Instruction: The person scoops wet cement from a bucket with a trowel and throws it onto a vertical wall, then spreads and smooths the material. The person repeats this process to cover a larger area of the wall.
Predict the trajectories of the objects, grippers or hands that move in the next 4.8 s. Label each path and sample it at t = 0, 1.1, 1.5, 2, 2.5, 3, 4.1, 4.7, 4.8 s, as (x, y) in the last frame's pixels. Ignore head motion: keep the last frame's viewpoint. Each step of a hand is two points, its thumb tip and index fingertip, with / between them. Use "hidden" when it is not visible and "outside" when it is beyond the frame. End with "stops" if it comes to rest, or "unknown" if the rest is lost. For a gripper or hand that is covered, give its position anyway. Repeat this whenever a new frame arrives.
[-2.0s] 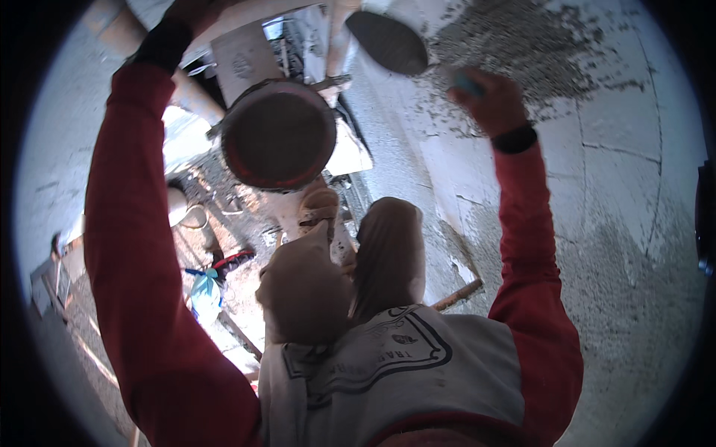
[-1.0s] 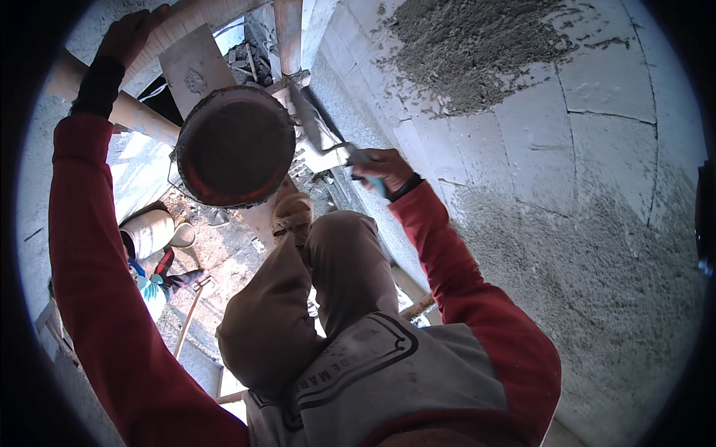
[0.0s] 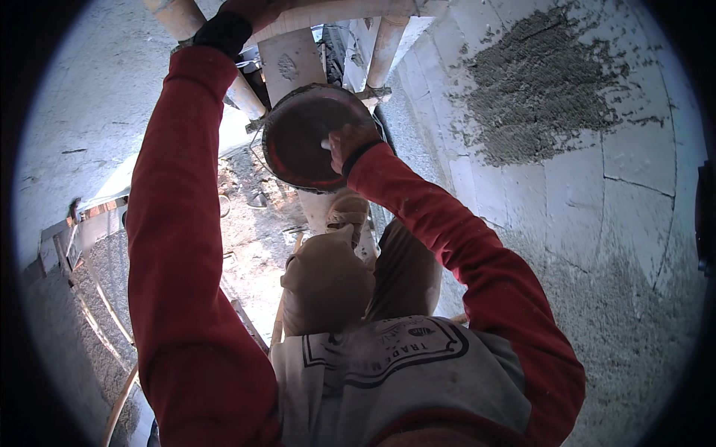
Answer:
metal trowel with blue handle: (318, 142) (610, 34) (436, 58) (326, 145) (366, 128) (575, 34) (464, 71) (441, 63) (433, 54)
right hand: (339, 152)/(340, 144) (619, 41)/(613, 42) (505, 85)/(508, 67) (357, 159)/(359, 151) (424, 149)/(419, 137) (590, 81)/(587, 74) (502, 115)/(510, 97) (456, 90)/(466, 85) (447, 80)/(457, 76)

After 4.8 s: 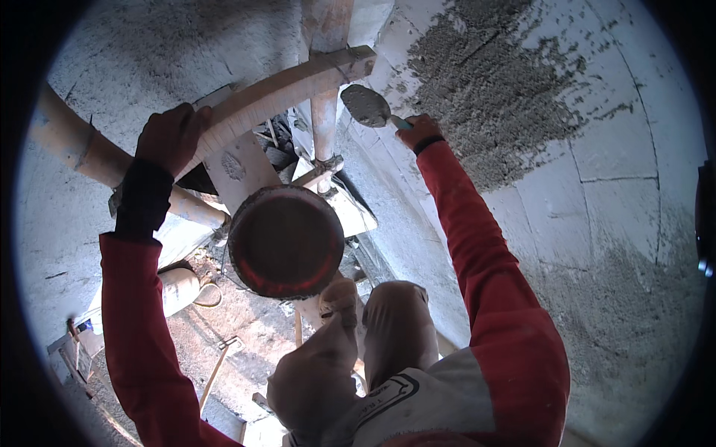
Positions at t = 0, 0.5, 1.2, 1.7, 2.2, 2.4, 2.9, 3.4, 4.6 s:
metal trowel with blue handle: (374, 110) (501, 7) (296, 245) (363, 178) (402, 116) (458, 30) (323, 208) (303, 236) (375, 146)
right hand: (395, 134)/(403, 124) (530, 33)/(523, 41) (332, 247)/(330, 237) (410, 208)/(412, 184) (413, 128)/(416, 129) (466, 47)/(463, 50) (374, 212)/(366, 198) (362, 242)/(358, 222) (443, 160)/(438, 148)

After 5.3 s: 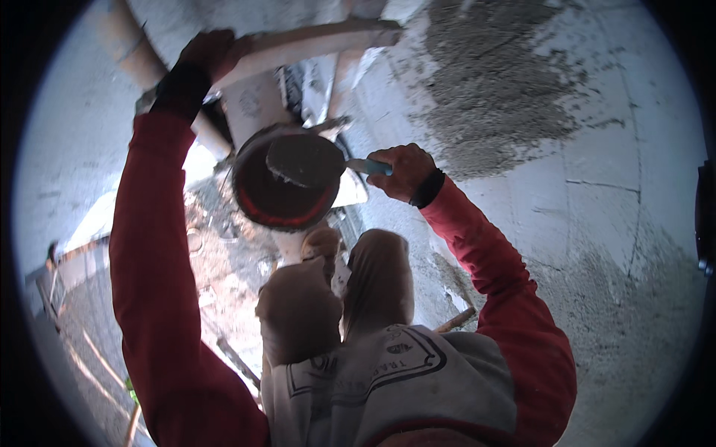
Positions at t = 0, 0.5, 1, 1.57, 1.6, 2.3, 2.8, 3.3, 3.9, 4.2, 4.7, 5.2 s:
metal trowel with blue handle: (319, 162) (462, 31) (472, 15) (299, 184) (306, 180) (447, 84) (386, 124) (299, 182) (589, 76) (527, 61) (294, 179) (352, 135)
right hand: (374, 180)/(374, 162) (515, 50)/(509, 60) (547, 67)/(538, 56) (344, 189)/(343, 177) (349, 189)/(349, 176) (469, 100)/(466, 103) (432, 157)/(434, 138) (335, 196)/(335, 188) (610, 110)/(600, 104) (570, 131)/(572, 124) (323, 189)/(322, 183) (435, 148)/(424, 138)

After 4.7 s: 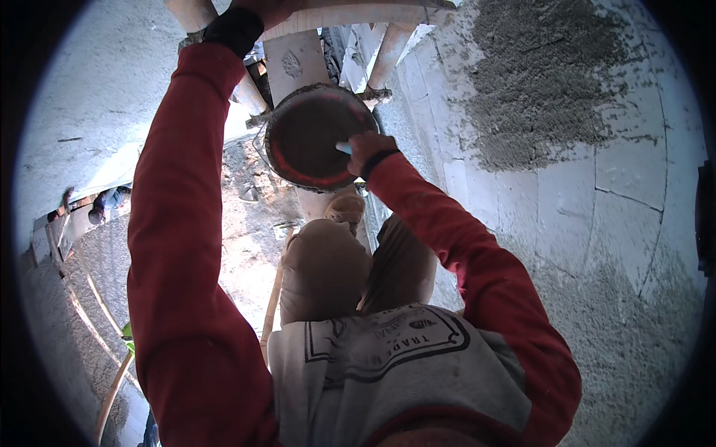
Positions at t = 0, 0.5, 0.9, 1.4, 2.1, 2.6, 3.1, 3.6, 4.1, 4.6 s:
metal trowel with blue handle: (324, 141) (395, 100) hidden (365, 121) (430, 80) (496, 18) hidden (351, 126) (329, 126) (391, 113)
left hand: outside/(281, 3) (287, 1)/(269, 5) outside/(283, 6) (295, 2)/outside outside/(277, 4) outside/(280, 5) outside/(281, 7) outside/(276, 5) outside/(281, 1) outside/(274, 1)
right hand: (353, 154)/(352, 148) (476, 124)/(465, 114) unknown

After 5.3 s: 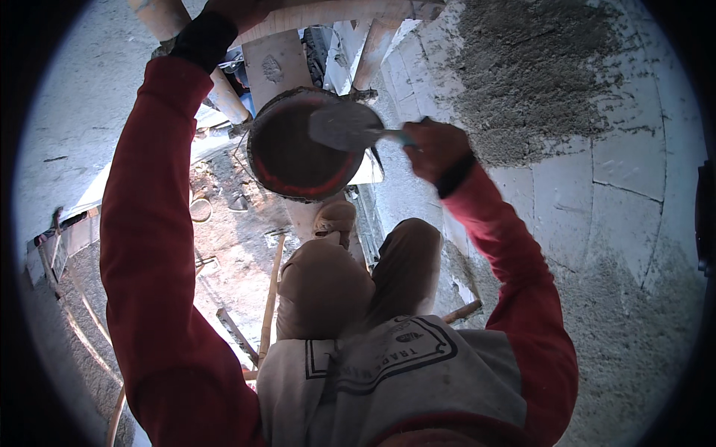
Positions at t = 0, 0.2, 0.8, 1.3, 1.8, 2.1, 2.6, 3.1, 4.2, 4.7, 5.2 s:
metal trowel with blue handle: (357, 129) (309, 134) (356, 122) (424, 72) (438, 32) (544, 33) (312, 125) (339, 131) (527, 28) (324, 123) (338, 133)
left hand: outside/(257, 6) outside/(256, 5) outside/(254, 1) outside/(251, 4) outside/(250, 11) (267, 0)/(253, 10) outside/(260, 4) (259, 5)/outside (258, 3)/(243, 10) outside/(252, 8) outside/(248, 9)
right hand: (407, 146)/(404, 131) (335, 147)/(335, 144) (400, 153)/(405, 134) (440, 99)/(446, 97) (448, 49)/(449, 55) (553, 63)/(545, 59) (338, 134)/(337, 128) (392, 156)/(394, 138) (533, 68)/(533, 65) (340, 143)/(340, 138) (393, 167)/(388, 146)

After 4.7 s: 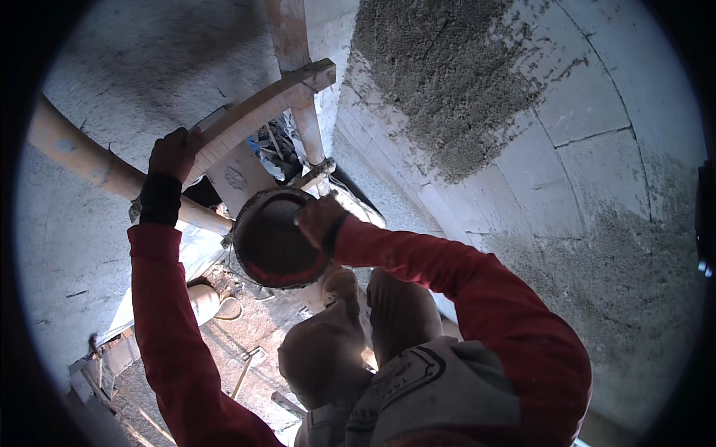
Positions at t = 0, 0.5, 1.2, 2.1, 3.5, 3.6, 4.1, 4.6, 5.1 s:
metal trowel with blue handle: (289, 216) (300, 223) (373, 100) (299, 241) (287, 241) (295, 250) (311, 238) (598, 106) (281, 232)
left hand: (196, 128)/(188, 142) (194, 131)/(185, 143) (200, 129)/(190, 136) (193, 127)/(185, 133) (196, 126)/(187, 138) (197, 127)/(188, 140) (192, 127)/(182, 133) (193, 128)/(190, 127) (197, 125)/(188, 138)
right hand: (309, 228)/(308, 222) (357, 232)/(347, 215) (441, 132)/(438, 117) (352, 253)/(344, 237) (306, 254)/(306, 246) (322, 253)/(323, 245) (378, 255)/(376, 240) (616, 159)/(609, 153) (301, 236)/(305, 231)

